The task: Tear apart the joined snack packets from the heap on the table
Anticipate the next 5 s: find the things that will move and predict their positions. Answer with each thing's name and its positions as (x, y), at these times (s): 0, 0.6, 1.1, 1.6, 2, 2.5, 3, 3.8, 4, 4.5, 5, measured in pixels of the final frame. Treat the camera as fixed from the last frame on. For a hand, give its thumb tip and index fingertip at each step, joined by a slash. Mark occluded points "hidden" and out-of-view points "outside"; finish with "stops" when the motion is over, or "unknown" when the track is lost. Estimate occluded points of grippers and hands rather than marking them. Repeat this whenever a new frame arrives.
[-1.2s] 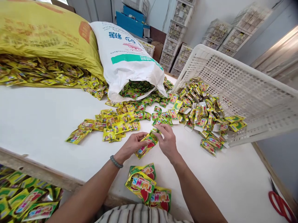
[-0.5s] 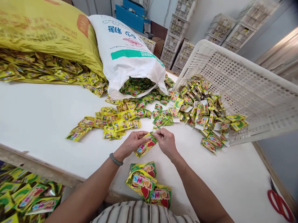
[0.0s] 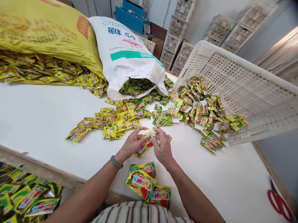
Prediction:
left hand: (150, 137)/(149, 130) (149, 134)/(148, 128) (150, 134)/(147, 132) (149, 134)/(144, 130) (148, 132)/(145, 129) (149, 134)/(147, 132) (148, 133)/(144, 130) (150, 136)/(146, 133) (150, 136)/(147, 131) (153, 138)/(155, 135) (153, 138)/(153, 138)

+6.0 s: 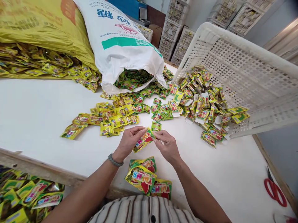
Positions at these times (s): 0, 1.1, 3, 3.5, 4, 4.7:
yellow-green Twins snack pack: (143, 141) (149, 168) hidden hidden hidden hidden
left hand: (149, 130)/(148, 130) (158, 161)/(157, 150) unknown
right hand: (154, 139)/(149, 133) (164, 169)/(163, 156) (160, 106)/(167, 103) (175, 109)/(178, 105) (188, 99)/(189, 99) (176, 118)/(175, 113)

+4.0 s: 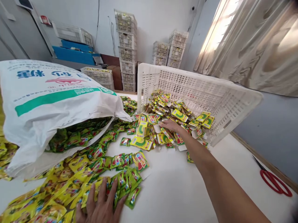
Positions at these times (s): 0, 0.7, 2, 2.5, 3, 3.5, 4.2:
yellow-green Twins snack pack: hidden (151, 160) outside outside outside outside outside
small green snack sachet: hidden hidden (111, 199) outside outside outside hidden
small yellow snack sachet: hidden hidden hidden hidden (92, 195) outside outside
left hand: (118, 199)/(117, 182) (109, 203)/(105, 189) outside outside outside outside outside
right hand: (159, 125)/(161, 124) (151, 159)/(148, 152) (107, 211)/(115, 208) outside (90, 196)/(99, 185) outside outside

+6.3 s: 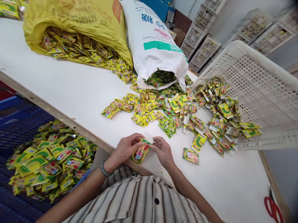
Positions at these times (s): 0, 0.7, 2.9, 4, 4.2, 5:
yellow-green Twins snack pack: (191, 156) (191, 156) (191, 156) (192, 156) (184, 155) (160, 163)
small green snack sachet: hidden hidden (167, 133) (205, 163) (196, 158) (166, 149)
left hand: (145, 143)/(145, 140) (145, 144)/(141, 137) (148, 122)/(148, 121) (189, 158)/(192, 149) (184, 159)/(185, 150) (167, 157)/(162, 154)
right hand: (147, 147)/(149, 140) (145, 142)/(145, 141) (167, 132)/(167, 128) (206, 158)/(206, 160) (196, 156)/(195, 156) (167, 148)/(165, 142)

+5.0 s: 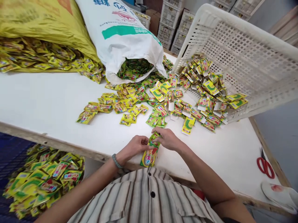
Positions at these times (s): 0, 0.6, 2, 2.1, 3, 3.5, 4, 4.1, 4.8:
left hand: (154, 148)/(151, 146) (153, 148)/(151, 147) (150, 148)/(146, 142) (150, 149)/(144, 141) (150, 150)/(144, 143) (149, 149)/(145, 142) (150, 150)/(147, 142) (150, 150)/(148, 143) (151, 149)/(149, 144)
right hand: (155, 139)/(151, 134) (153, 142)/(144, 135) (154, 144)/(152, 139) (153, 143)/(151, 146) (150, 145)/(148, 145) (152, 149)/(152, 139) (154, 151)/(151, 144) (156, 150)/(152, 145) (157, 146)/(155, 147)

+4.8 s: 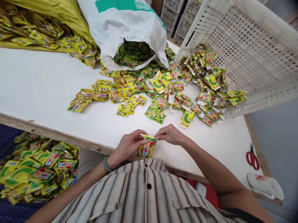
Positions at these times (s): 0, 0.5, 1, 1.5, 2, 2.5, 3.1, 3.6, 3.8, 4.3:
left hand: (149, 141)/(147, 137) (149, 141)/(147, 136) (149, 142)/(147, 137) (149, 142)/(148, 137) (149, 142)/(149, 138) (149, 142)/(148, 137) (149, 142)/(149, 138) (155, 151)/(153, 131) stops
right hand: (156, 139)/(153, 140) (156, 143)/(152, 139) (158, 139)/(156, 140) (158, 139)/(157, 141) (158, 143)/(155, 144) (157, 141)/(156, 134) (156, 139)/(155, 140) (158, 137)/(157, 142) (156, 136)/(158, 141) (160, 137)/(161, 142)

